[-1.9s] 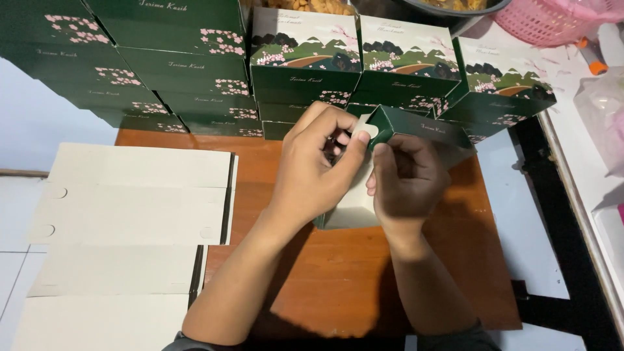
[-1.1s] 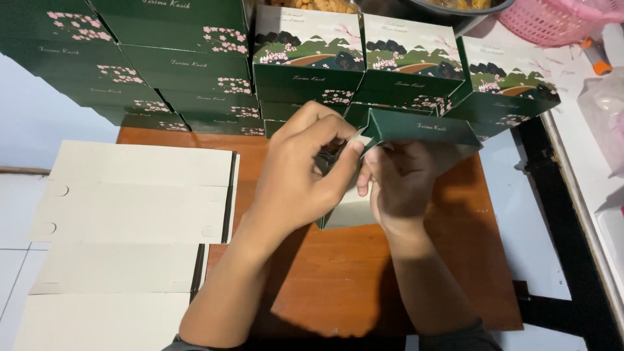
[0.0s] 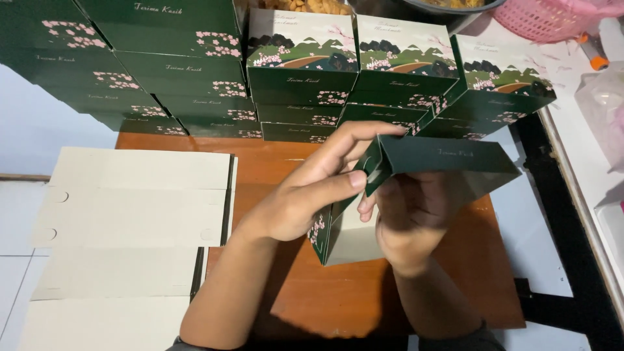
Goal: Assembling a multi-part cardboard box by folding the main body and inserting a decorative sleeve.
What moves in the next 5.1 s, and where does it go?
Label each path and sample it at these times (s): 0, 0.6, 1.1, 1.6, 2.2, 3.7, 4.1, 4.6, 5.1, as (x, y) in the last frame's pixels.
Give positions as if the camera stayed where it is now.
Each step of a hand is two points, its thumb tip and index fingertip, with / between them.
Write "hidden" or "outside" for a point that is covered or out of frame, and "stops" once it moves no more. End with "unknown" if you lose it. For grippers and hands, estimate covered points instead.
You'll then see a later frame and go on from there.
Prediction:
green cardboard box with landscape lid: (395, 190) (399, 191) (397, 186) (348, 167) (338, 184) (329, 180) (334, 176) (336, 182) (336, 174)
left hand: (365, 176)/(400, 132) (376, 174)/(402, 128) (368, 169)/(390, 119) (282, 121)/(307, 73) (288, 133)/(290, 100) (280, 144)/(287, 121) (283, 150)/(292, 125) (282, 177)/(292, 144) (288, 150)/(284, 153)
right hand: (386, 183)/(393, 164) (382, 182)/(384, 171) (377, 190)/(381, 170) (503, 146)/(515, 103) (386, 164)/(390, 126) (387, 174)/(379, 136) (390, 176)/(381, 140) (389, 185)/(384, 154) (375, 175)/(382, 143)

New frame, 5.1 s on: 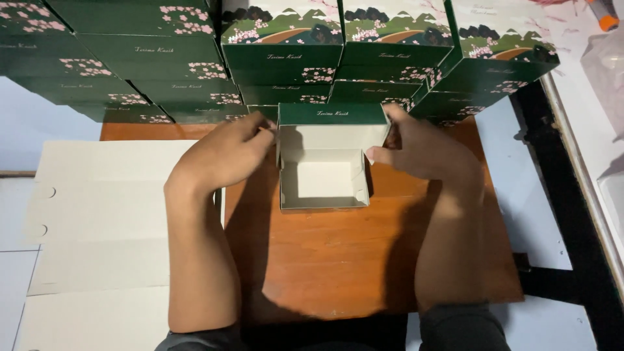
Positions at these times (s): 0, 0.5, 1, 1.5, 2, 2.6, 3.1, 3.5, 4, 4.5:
green cardboard box with landscape lid: (328, 156) (329, 158) (329, 152) (337, 156) (343, 147) (342, 150) (342, 160) (343, 170) (340, 172) (336, 170)
left hand: (273, 133)/(272, 136) (285, 158)/(275, 134) (282, 153)/(273, 138) (291, 162)/(281, 132) (302, 150)/(295, 128) (290, 154)/(291, 134) (285, 159)/(291, 139) (284, 164)/(291, 148) (285, 157)/(292, 153) (298, 164)/(288, 149)
right hand: (368, 154)/(375, 121) (366, 159)/(365, 123) (362, 155)/(372, 131) (370, 149)/(377, 133) (375, 158)/(381, 146) (377, 150)/(378, 149) (380, 151)/(379, 142) (379, 165)/(376, 133) (373, 158)/(376, 136) (369, 165)/(385, 152)

